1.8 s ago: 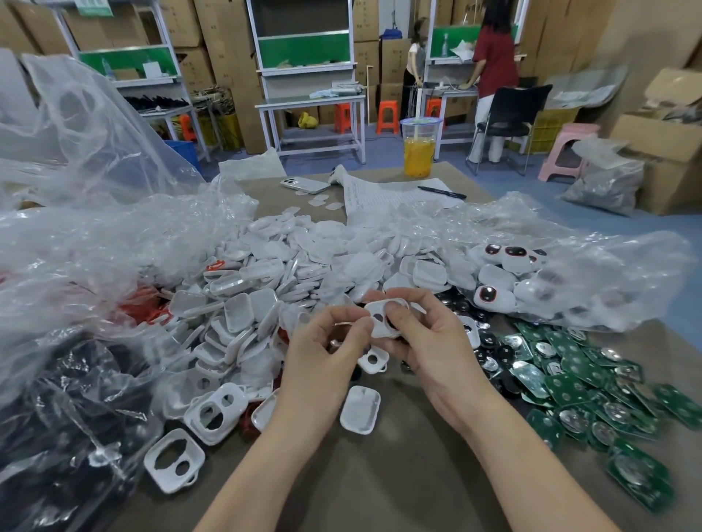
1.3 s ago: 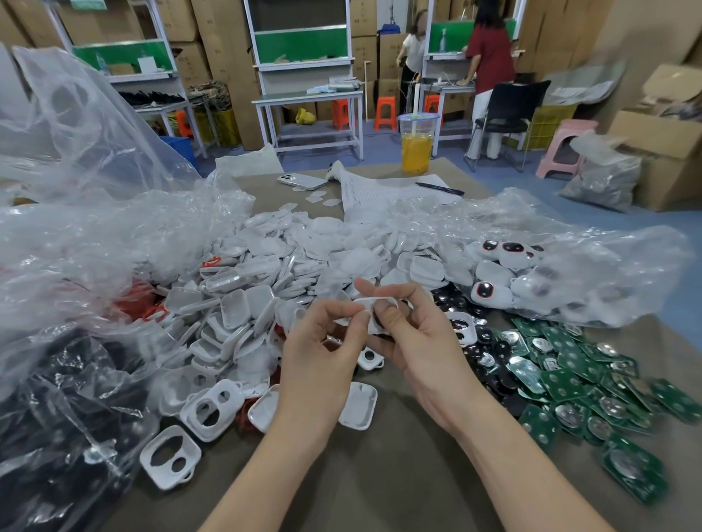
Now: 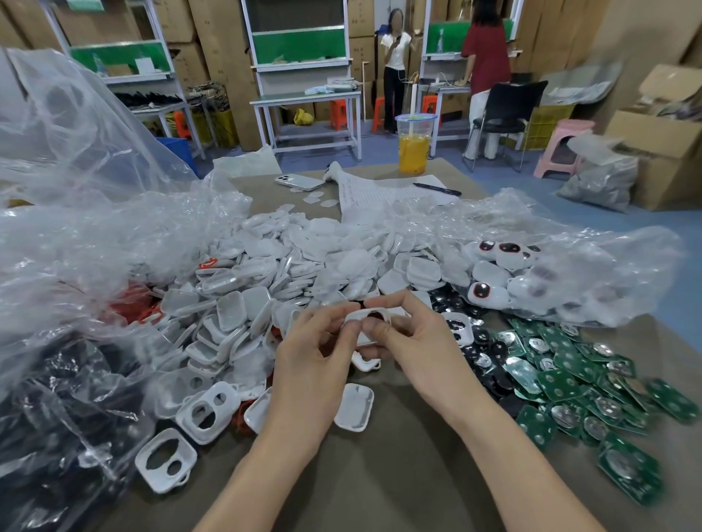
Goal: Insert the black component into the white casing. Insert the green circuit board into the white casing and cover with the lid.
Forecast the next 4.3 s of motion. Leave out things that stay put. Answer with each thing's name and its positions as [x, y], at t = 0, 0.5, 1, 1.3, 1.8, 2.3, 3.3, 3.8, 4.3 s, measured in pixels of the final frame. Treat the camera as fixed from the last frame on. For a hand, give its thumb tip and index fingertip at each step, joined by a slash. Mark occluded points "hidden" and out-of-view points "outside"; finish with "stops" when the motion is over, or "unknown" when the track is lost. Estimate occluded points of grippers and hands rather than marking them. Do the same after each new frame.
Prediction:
white casing with black oval insert: [369, 324] [412, 298] [385, 318] [378, 324] [380, 343] [374, 394] [378, 419] stops
white rectangular lid: [259, 411] [259, 411] hidden hidden hidden [253, 425] [269, 422] stops
left hand: [355, 319]/[364, 306] [398, 371]/[388, 359] [363, 351]/[355, 333] [371, 346]/[362, 324] [372, 364]/[368, 351] [372, 426]/[362, 415] [168, 294]/[176, 275] [154, 268]/[153, 233] [180, 253]/[173, 249]
right hand: [364, 318]/[363, 306] [406, 293]/[410, 279] [377, 316]/[376, 297] [368, 320]/[365, 307] [381, 334]/[362, 332] [383, 377]/[366, 375] [396, 331]/[371, 323] [384, 294]/[362, 282] [383, 299]/[360, 286]

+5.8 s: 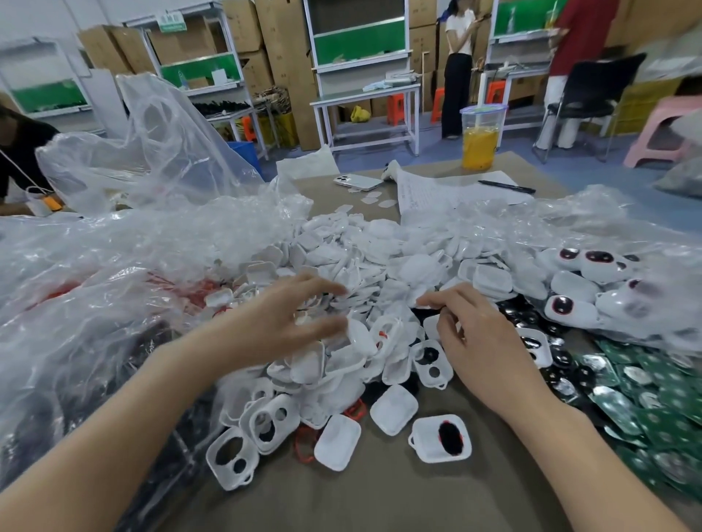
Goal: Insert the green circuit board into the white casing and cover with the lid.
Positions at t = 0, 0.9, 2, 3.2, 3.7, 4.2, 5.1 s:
translucent plastic film piece: hidden hidden hidden hidden [397, 294] [406, 304] [411, 314]
left hand: [349, 321]/[353, 287] [314, 339]/[331, 288] [321, 331]/[320, 319] [396, 285]/[397, 281] [375, 296]/[383, 299] [398, 302]/[398, 296] [421, 322]/[417, 290]
right hand: [442, 314]/[418, 302] [445, 314]/[421, 303] [423, 328]/[404, 315] [436, 297]/[423, 272] [428, 291]/[424, 296] [420, 296]/[415, 300] [405, 302]/[391, 323]

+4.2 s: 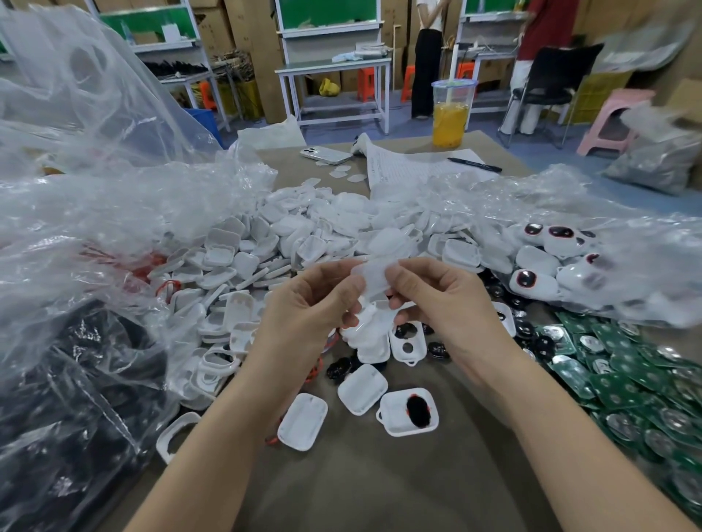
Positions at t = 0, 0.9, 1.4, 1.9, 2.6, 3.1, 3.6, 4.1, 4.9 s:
translucent plastic film piece: [374, 276] [379, 287] [363, 292] [380, 300] [390, 325] [407, 403] [416, 408] [421, 407] [411, 399]
left hand: [365, 274]/[366, 268] [390, 294]/[386, 262] [380, 290]/[378, 275] [397, 316]/[392, 292] [390, 348]/[387, 344] [399, 419]/[397, 418] [408, 426]/[405, 427] [414, 425]/[414, 424] [406, 404]/[420, 391]
right hand: [388, 268]/[384, 273] [374, 274]/[358, 298] [381, 283]/[377, 290] [393, 271]/[389, 295] [436, 266]/[424, 267] [428, 451]/[413, 370] [419, 442]/[403, 362] [420, 437]/[403, 371] [416, 434]/[402, 366]

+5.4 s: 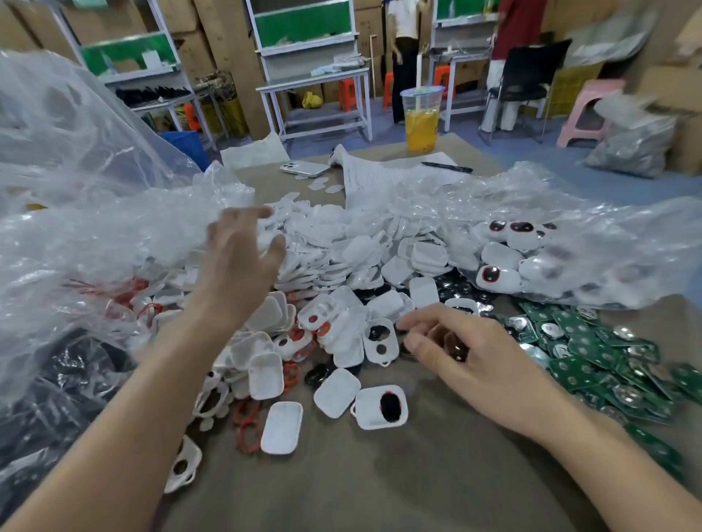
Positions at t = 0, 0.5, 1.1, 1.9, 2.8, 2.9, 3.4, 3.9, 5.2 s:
translucent plastic film piece: hidden hidden [354, 298] [356, 304] [372, 315] [374, 315] [373, 312] [379, 320] [383, 394]
left hand: [282, 239]/[270, 214] [357, 242]/[353, 246] [335, 295]/[344, 309] [346, 299]/[350, 318] [347, 319]/[357, 324] [346, 319]/[357, 322] [354, 320]/[361, 318] [364, 320]/[361, 285] [363, 378]/[369, 377]
right hand: [409, 341]/[397, 328] [432, 308]/[418, 303] [365, 297]/[358, 287] [368, 301]/[363, 293] [387, 286]/[366, 287] [385, 294]/[367, 286] [382, 301]/[370, 284] [374, 307]/[363, 279] [393, 434]/[375, 347]

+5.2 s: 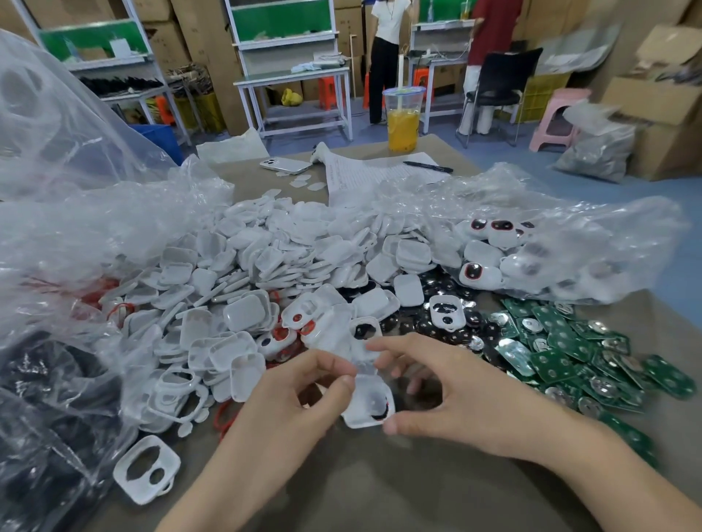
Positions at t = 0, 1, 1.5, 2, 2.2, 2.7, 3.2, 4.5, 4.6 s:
left hand: [350, 377]/[356, 376] [365, 392]/[375, 385] [375, 402]/[382, 403] [363, 430]/[361, 431] [356, 418]/[359, 414] [316, 381]/[328, 369] [289, 328]/[285, 327] [263, 321]/[265, 336] [261, 323]/[263, 337]
right hand: [381, 431]/[362, 345] [380, 427]/[358, 352] [381, 429]/[384, 416] [385, 426]/[386, 415] [386, 426]/[385, 415] [403, 352]/[387, 350] [414, 336]/[411, 312] [490, 349]/[501, 341] [488, 350]/[498, 345]

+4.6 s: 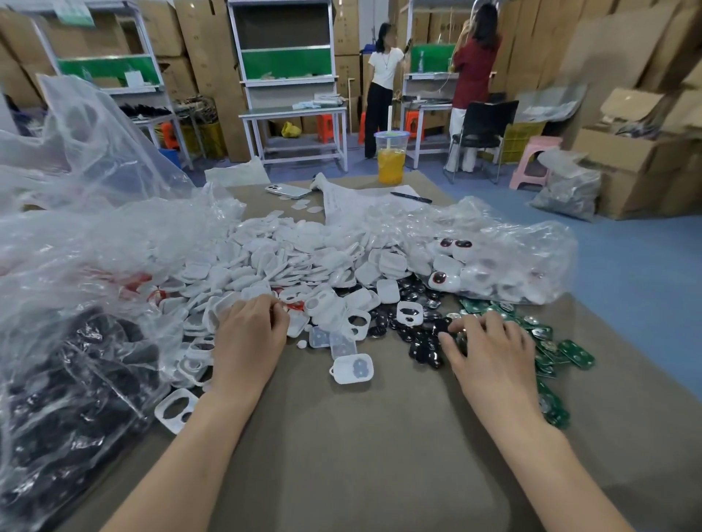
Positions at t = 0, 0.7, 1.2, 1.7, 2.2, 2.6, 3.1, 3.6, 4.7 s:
green circuit board: hidden [347, 313] [333, 298] [332, 292] [332, 294] [333, 304] [339, 310] [348, 354] [357, 361]
left hand: [270, 309]/[271, 321] [337, 309]/[336, 309] [325, 299]/[325, 306] [329, 305]/[327, 278] [327, 301]/[328, 278] [336, 318]/[342, 287] [337, 321]/[338, 304] [348, 365]/[353, 356] [357, 371]/[363, 364]
right hand: [445, 333]/[454, 331] [338, 296]/[333, 294] [340, 298]/[332, 290] [341, 305]/[349, 310] [343, 305]/[352, 313] [338, 293]/[338, 287] [350, 302]/[346, 285] [381, 323]/[369, 315] [364, 377]/[349, 336]

